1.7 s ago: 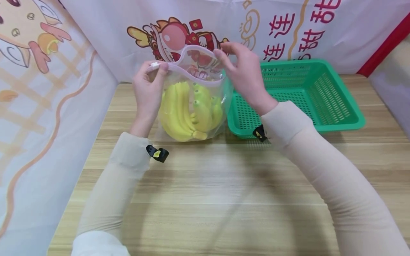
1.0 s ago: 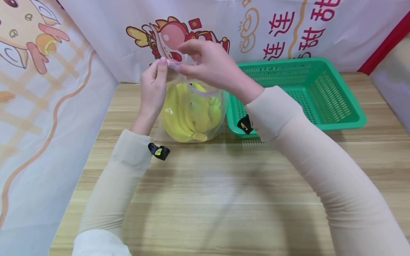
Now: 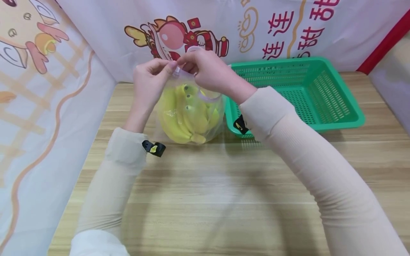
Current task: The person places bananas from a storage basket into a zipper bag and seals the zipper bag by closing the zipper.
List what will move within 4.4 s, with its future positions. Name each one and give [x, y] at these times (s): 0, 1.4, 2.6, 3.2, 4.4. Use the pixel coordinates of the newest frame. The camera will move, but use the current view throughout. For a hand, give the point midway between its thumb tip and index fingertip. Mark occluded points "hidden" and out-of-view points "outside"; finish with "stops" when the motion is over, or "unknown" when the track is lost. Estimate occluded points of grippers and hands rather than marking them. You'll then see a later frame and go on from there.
left hand: [174, 64] [157, 65] [161, 64] [157, 59] [166, 69]
right hand: [185, 71] [174, 77] [175, 76] [180, 77] [188, 79]

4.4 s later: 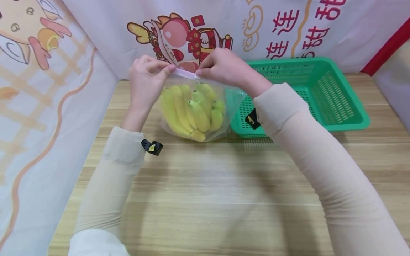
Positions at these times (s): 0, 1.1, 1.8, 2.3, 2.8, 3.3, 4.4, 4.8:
clear zipper bag of bananas: [195, 105] [194, 105] [194, 106] [194, 106] [194, 106] [192, 106] [184, 105] [184, 106]
left hand: [170, 67] [171, 69] [169, 70] [167, 71] [166, 71] [159, 72] [134, 79] [144, 86]
right hand: [193, 77] [203, 79] [214, 81] [220, 83] [227, 83] [232, 83] [222, 85] [215, 88]

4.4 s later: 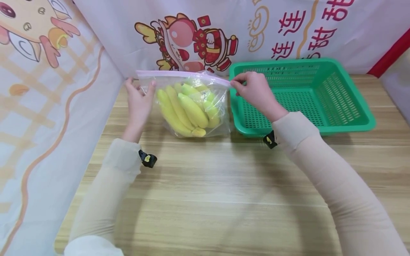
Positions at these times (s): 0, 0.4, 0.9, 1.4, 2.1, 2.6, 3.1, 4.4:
clear zipper bag of bananas: [190, 104] [189, 105] [190, 106] [190, 105] [187, 105] [186, 108] [185, 111] [189, 109]
left hand: [141, 78] [150, 85] [154, 87] [155, 83] [160, 89] [162, 93] [161, 94] [162, 109]
right hand: [228, 85] [220, 88] [209, 101] [206, 101] [203, 104] [204, 101] [203, 99] [195, 117]

